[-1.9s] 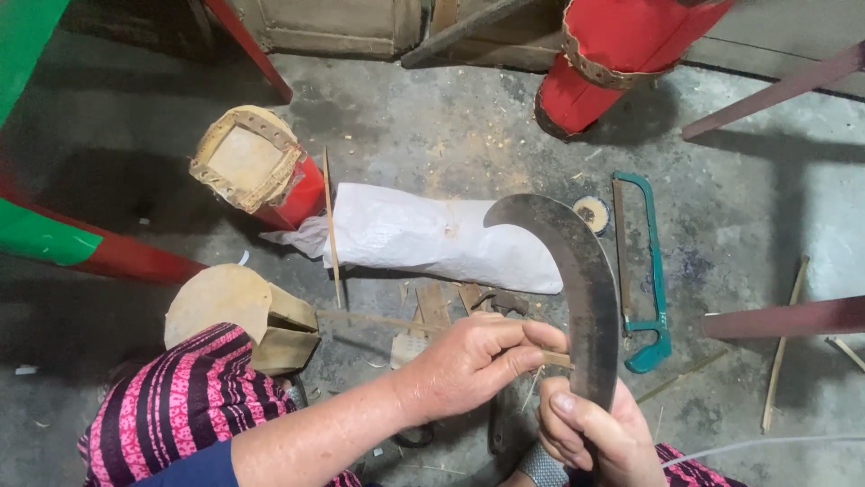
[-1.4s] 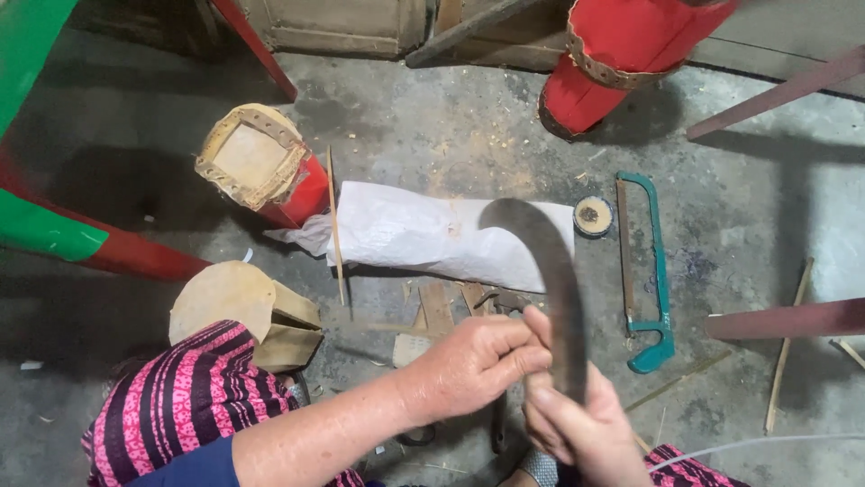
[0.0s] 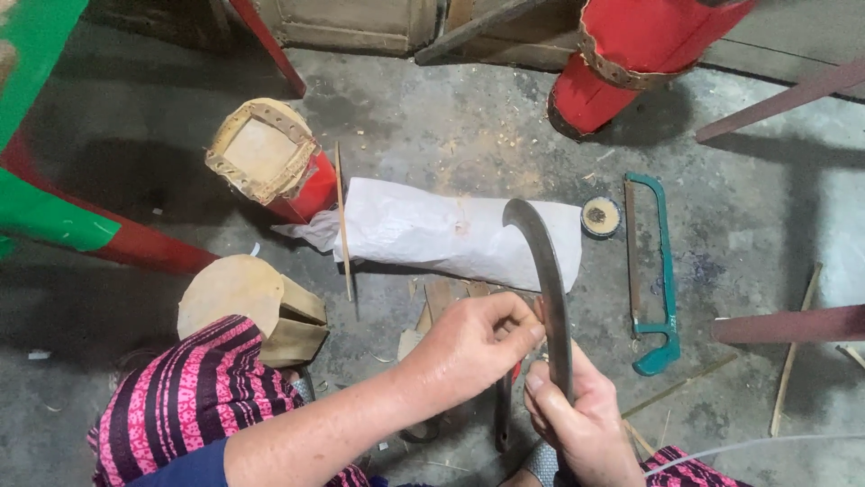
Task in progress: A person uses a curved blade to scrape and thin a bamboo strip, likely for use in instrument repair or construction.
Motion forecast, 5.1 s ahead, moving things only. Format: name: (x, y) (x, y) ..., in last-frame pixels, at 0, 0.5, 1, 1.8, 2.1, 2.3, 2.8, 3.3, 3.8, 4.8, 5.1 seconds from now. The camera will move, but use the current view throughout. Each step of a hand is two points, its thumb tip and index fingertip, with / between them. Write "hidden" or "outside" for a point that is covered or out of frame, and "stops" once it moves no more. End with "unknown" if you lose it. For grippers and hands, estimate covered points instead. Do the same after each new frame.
curved billhook knife: (557, 322) (587, 322) (658, 311) (620, 328) (600, 329) (601, 333) (592, 336) (602, 336) stops
thin bamboo strip: (453, 372) (433, 330) (458, 314) (460, 369) (472, 368) (472, 368) (481, 361) stops
left hand: (539, 326)/(522, 347) (536, 330)/(522, 346) (509, 323)/(505, 333) (534, 334)/(536, 349) (540, 354)/(534, 368) (544, 356)/(533, 370) (540, 361)/(565, 350) (544, 362)/(570, 351) (540, 364)/(567, 346) (544, 362)/(545, 377) (543, 364)/(544, 378)
right hand: (529, 373)/(532, 377) (552, 375)/(547, 326) (612, 354)/(625, 282) (577, 397)/(561, 301) (565, 407)/(548, 308) (563, 413)/(548, 314) (552, 407)/(535, 324) (563, 417)/(548, 325) (551, 414)/(577, 453) (551, 404)/(540, 368) (553, 403)/(545, 376)

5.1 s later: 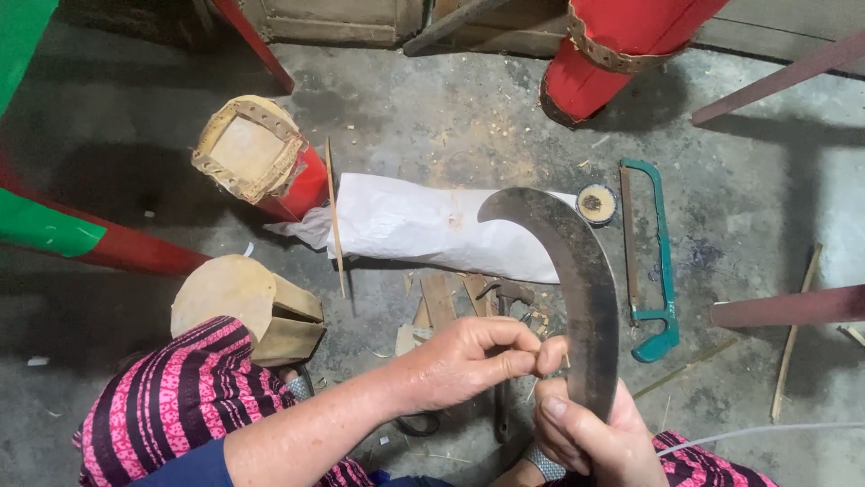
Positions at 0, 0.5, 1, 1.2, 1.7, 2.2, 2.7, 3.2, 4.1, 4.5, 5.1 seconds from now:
curved billhook knife: (593, 331) (594, 326) (586, 316) (593, 323) (581, 309) (573, 306) (560, 307) (537, 312) (522, 312) (539, 306) (554, 302)
thin bamboo strip: (480, 360) (473, 353) (456, 331) (465, 332) (447, 328) (446, 327) (475, 306) (486, 309) (489, 316) (490, 308) (478, 304)
left hand: (538, 358)/(539, 372) (538, 357)/(542, 366) (530, 349)/(533, 355) (532, 349)/(545, 353) (527, 340)/(534, 347) (524, 334)/(529, 341) (543, 344)/(492, 342) (522, 334)/(483, 343) (489, 317)/(483, 335) (469, 306)/(445, 324) (453, 298)/(428, 318)
right hand: (548, 397)/(540, 370) (549, 389)/(545, 373) (545, 372)/(531, 313) (556, 385)/(521, 313) (546, 359)/(529, 302) (542, 351)/(524, 314) (531, 355)/(514, 303) (514, 350)/(495, 299) (496, 334)/(521, 369) (518, 325)/(506, 288) (529, 316)/(519, 282)

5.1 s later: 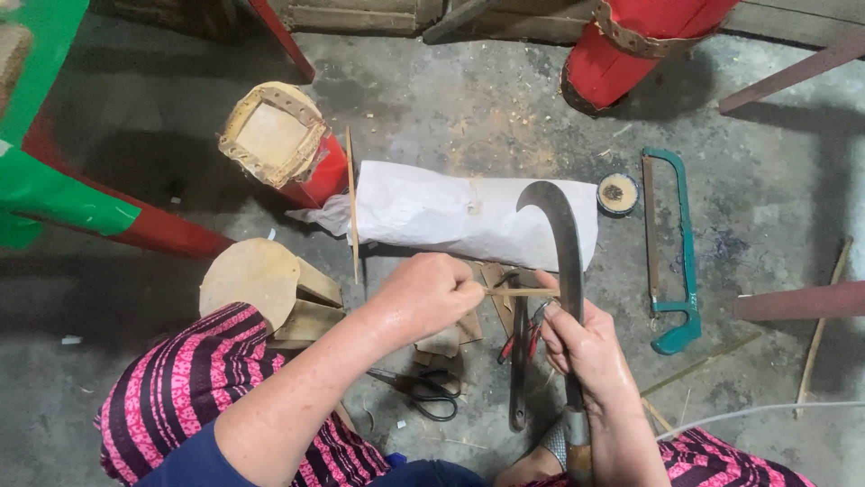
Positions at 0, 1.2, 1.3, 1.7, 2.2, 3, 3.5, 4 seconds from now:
curved billhook knife: (572, 292) (486, 302) (486, 303) (485, 304) (492, 304) (486, 308) (485, 304) (465, 317)
thin bamboo strip: (495, 292) (467, 288) (468, 289) (480, 283) (504, 263) (493, 269) (500, 256) (493, 257)
left hand: (469, 286)/(445, 305) (463, 276)/(457, 304) (462, 275)/(455, 303) (459, 275)/(448, 302) (493, 276)/(473, 253) (492, 265)/(473, 276) (462, 227)/(453, 251) (500, 256)/(497, 278)
right hand: (546, 305)/(536, 272) (472, 312)/(468, 320) (472, 309)/(468, 316) (475, 314)/(467, 297) (483, 312)/(473, 295) (475, 316)/(461, 299) (474, 318)/(466, 282) (450, 326)/(447, 323)

